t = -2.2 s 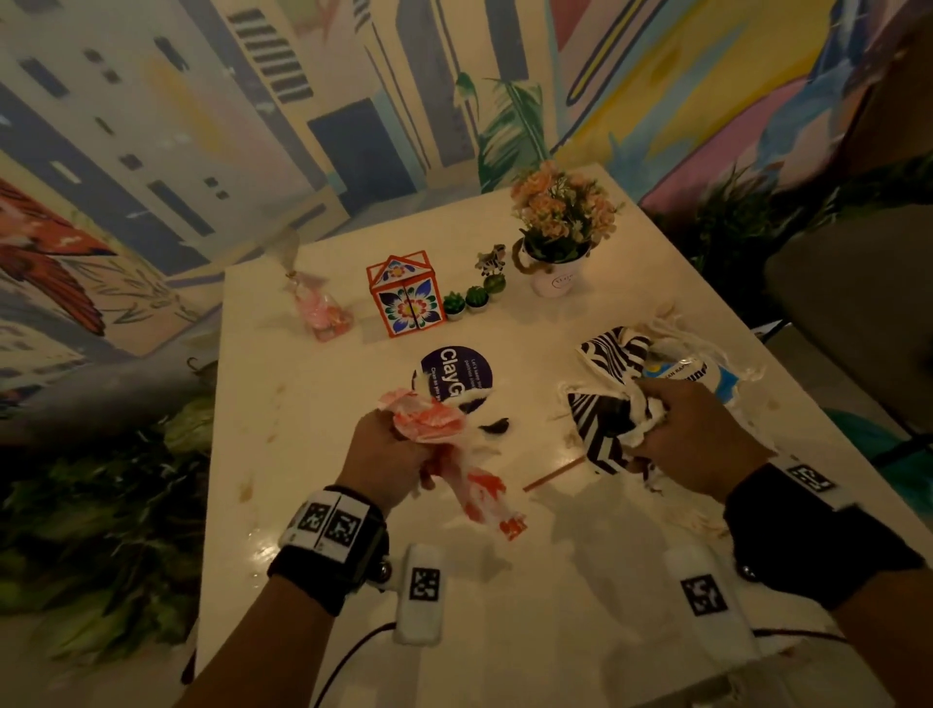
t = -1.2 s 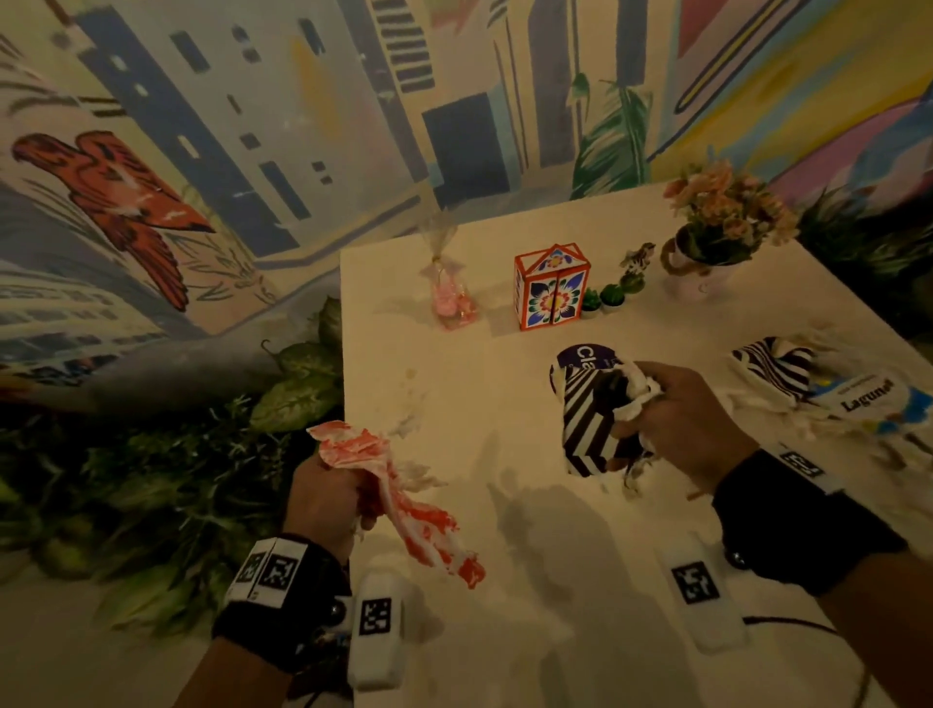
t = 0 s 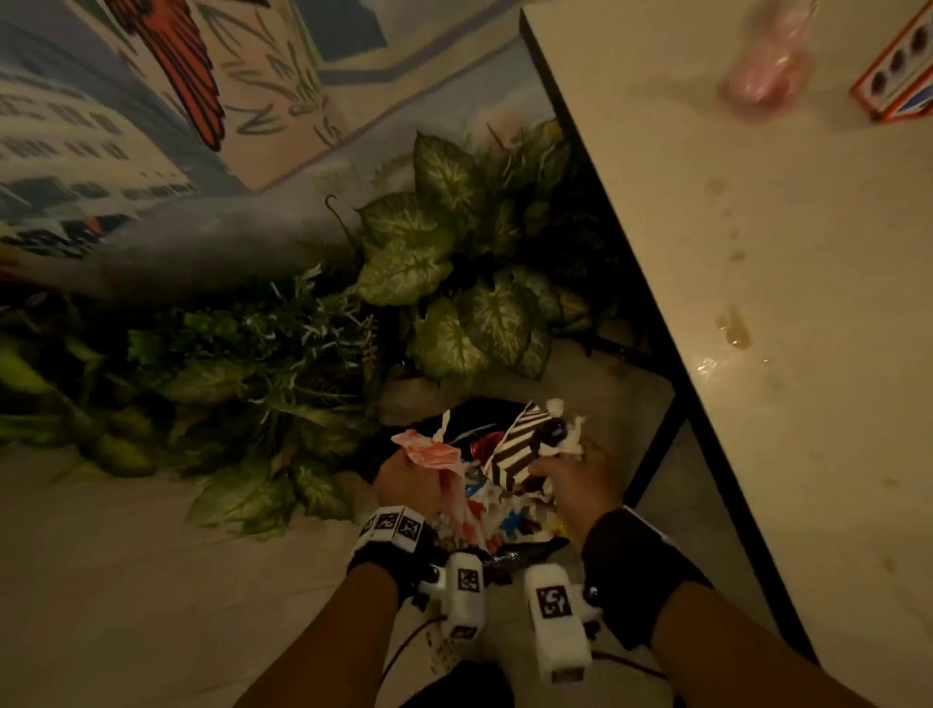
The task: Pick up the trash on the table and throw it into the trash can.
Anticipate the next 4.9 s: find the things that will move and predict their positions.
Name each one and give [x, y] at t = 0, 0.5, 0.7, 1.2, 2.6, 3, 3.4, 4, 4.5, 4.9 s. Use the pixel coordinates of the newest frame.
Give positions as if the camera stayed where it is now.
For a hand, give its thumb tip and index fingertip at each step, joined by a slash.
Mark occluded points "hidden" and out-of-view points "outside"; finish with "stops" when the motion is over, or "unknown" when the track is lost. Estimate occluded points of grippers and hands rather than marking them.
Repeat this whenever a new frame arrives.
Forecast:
red and white plastic wrapper: [445, 474] [468, 495] [466, 501] [462, 492] stops
black and white striped paper cup with tissue: [525, 444] [499, 456] [506, 469] [491, 457] stops
left hand: [430, 464]/[426, 462] [468, 492]/[450, 491] [493, 515]/[473, 503] [461, 523]/[450, 516] outside outside outside outside outside outside
right hand: [527, 469]/[531, 435] [500, 475]/[513, 457] [505, 495]/[526, 458] [501, 516]/[530, 472] unknown

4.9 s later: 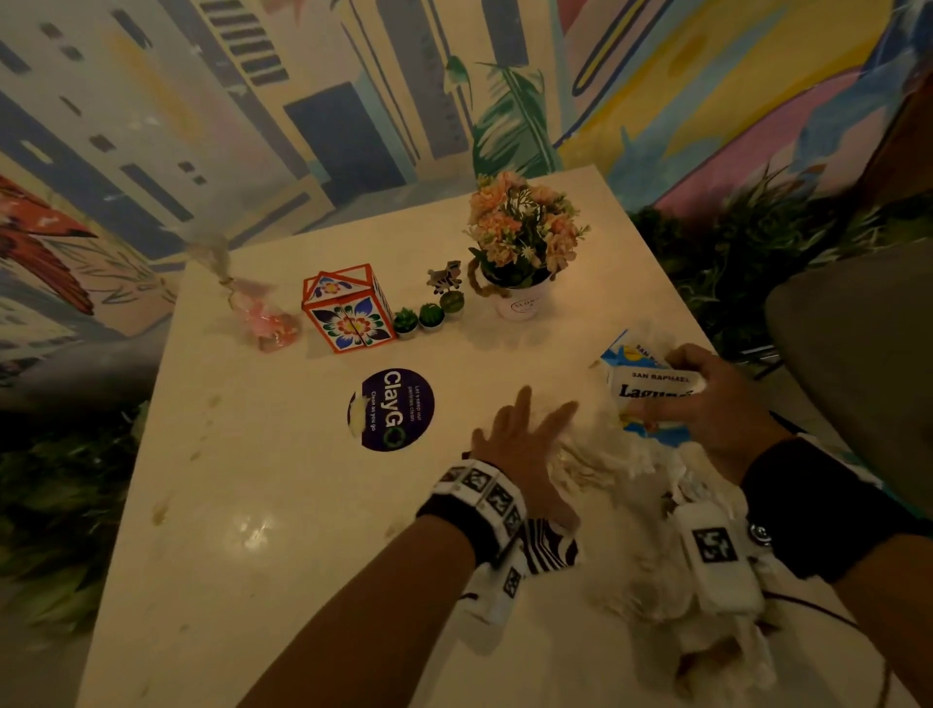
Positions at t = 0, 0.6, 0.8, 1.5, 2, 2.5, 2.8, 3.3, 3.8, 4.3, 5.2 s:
zebra-striped paper cup: [545, 545] [550, 571] [520, 559] [132, 536] outside outside [59, 646] [180, 606] [177, 611] [45, 650] hidden
blue and white Laguna package with tissue: [652, 390] [648, 388] [634, 368] [300, 450] [20, 558] outside [68, 606] [195, 611] [214, 609] [97, 613] hidden
left hand: [571, 522]/[571, 410] [544, 514]/[555, 505] [501, 507]/[505, 506] [157, 492]/[122, 495] outside outside [66, 628]/[61, 628] [172, 610]/[185, 587] [179, 623]/[181, 592] [62, 621]/[64, 589] [118, 623]/[109, 622]
right hand: [624, 410]/[665, 383] [640, 423]/[662, 373] [623, 414]/[647, 350] [279, 475]/[324, 429] outside/[43, 533] outside [68, 625]/[91, 592] [209, 618]/[209, 607] [208, 620]/[236, 590] [65, 665]/[79, 642] outside

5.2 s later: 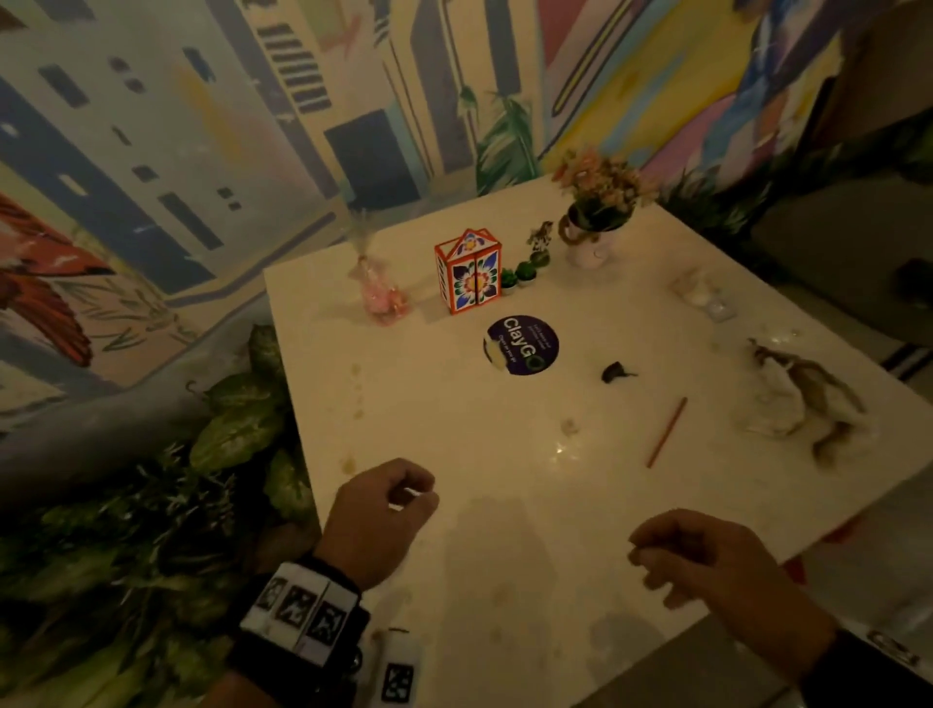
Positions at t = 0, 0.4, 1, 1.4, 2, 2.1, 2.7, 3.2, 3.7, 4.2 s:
brown-stained crumpled napkin: [805, 400] [805, 400] [806, 366] [783, 371] [787, 351] [783, 353] [819, 344] [846, 379] [830, 380] [873, 313]
thin red straw: [666, 432] [666, 432] [677, 418] [673, 414] [603, 343] [620, 346] [714, 249] [722, 286] [732, 301] [701, 277]
small crumpled tissue and white packet: [703, 293] [703, 293] [703, 293] [703, 293] [703, 293] [703, 293] [713, 301] [700, 307] [705, 330] [679, 303]
left hand: [433, 494]/[433, 489] [575, 431]/[538, 405] [672, 438]/[653, 425] [652, 428]/[647, 419] [625, 357]/[589, 348] [638, 368]/[609, 357] [725, 267]/[696, 259] [722, 306]/[702, 297] [730, 327]/[717, 317] [698, 299]/[685, 304]
right hand: [644, 563]/[638, 554] [800, 411]/[802, 395] [797, 432]/[775, 354] [787, 410]/[775, 394] [787, 369]/[786, 328] [771, 371]/[775, 339] [811, 356]/[805, 339] [834, 402]/[832, 364] [826, 396]/[817, 372] [839, 319]/[848, 307]

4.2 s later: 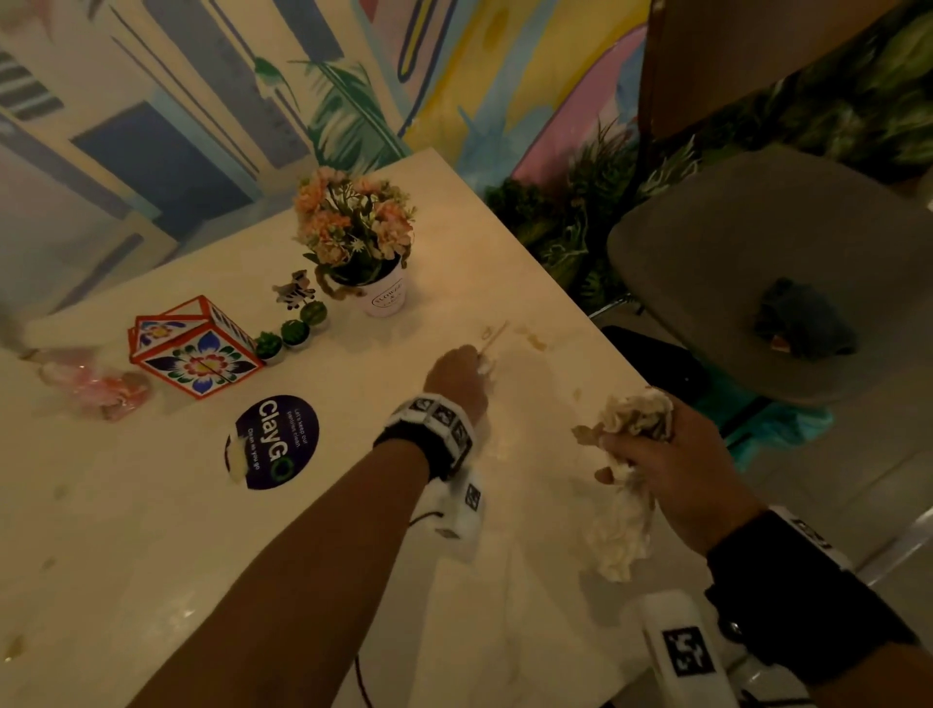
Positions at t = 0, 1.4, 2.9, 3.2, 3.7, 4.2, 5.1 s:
brown-stained crumpled napkin: [627, 445] [633, 550] outside outside outside outside outside
thin red straw: [494, 337] [429, 328] outside outside outside hidden hidden
small crumpled tissue and white packet: [483, 363] [430, 363] outside outside outside hidden hidden
left hand: [488, 368]/[477, 372] [440, 369]/[437, 367] outside outside outside outside unknown
right hand: [599, 439]/[604, 428] [635, 547]/[620, 538] outside outside outside outside/[139, 667] unknown

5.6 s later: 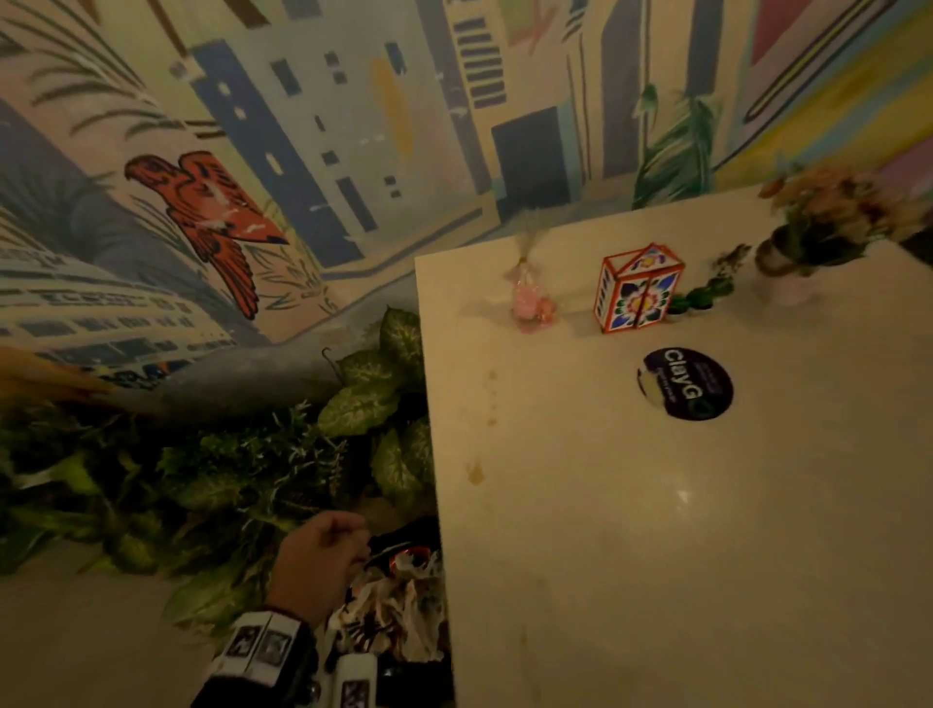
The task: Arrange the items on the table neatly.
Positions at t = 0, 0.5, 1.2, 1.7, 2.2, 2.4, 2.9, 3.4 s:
pink figurine in clear gift bag: [529, 296] [529, 296] hidden hidden hidden [488, 258] stops

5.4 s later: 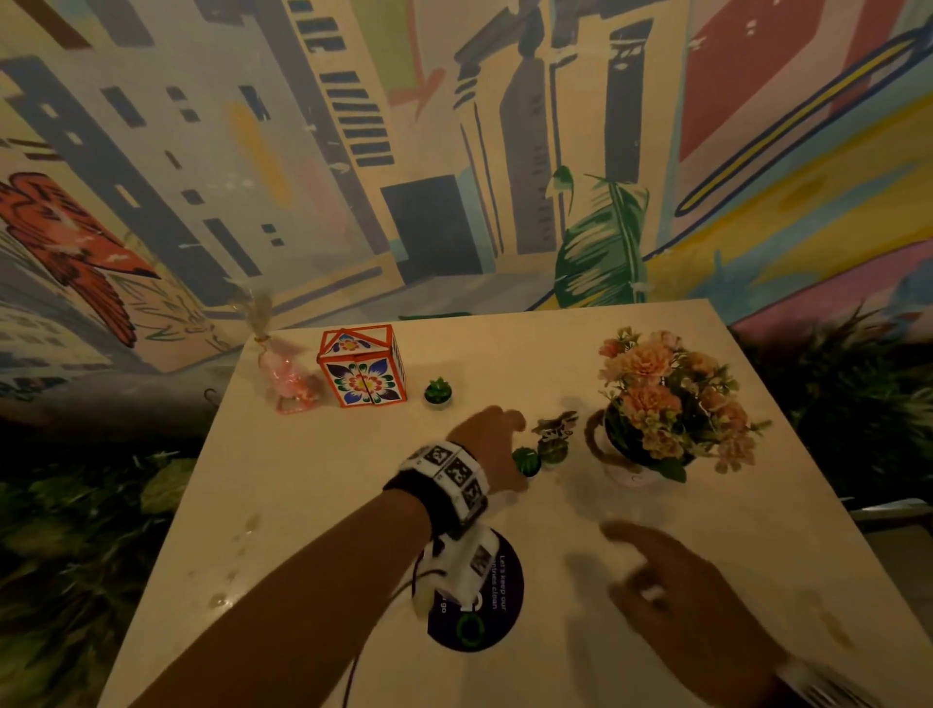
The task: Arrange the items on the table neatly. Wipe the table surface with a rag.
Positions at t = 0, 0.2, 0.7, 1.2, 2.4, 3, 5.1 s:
tiny round potted cactus: hidden [529, 460] hidden hidden [467, 389] stops
small zebra figurine on green base: [554, 436] [554, 436] [547, 429] [503, 382] [492, 374] stops
pot of orange flowers: [663, 409] [663, 409] [663, 409] [663, 409] [669, 406] [571, 337] [597, 354]

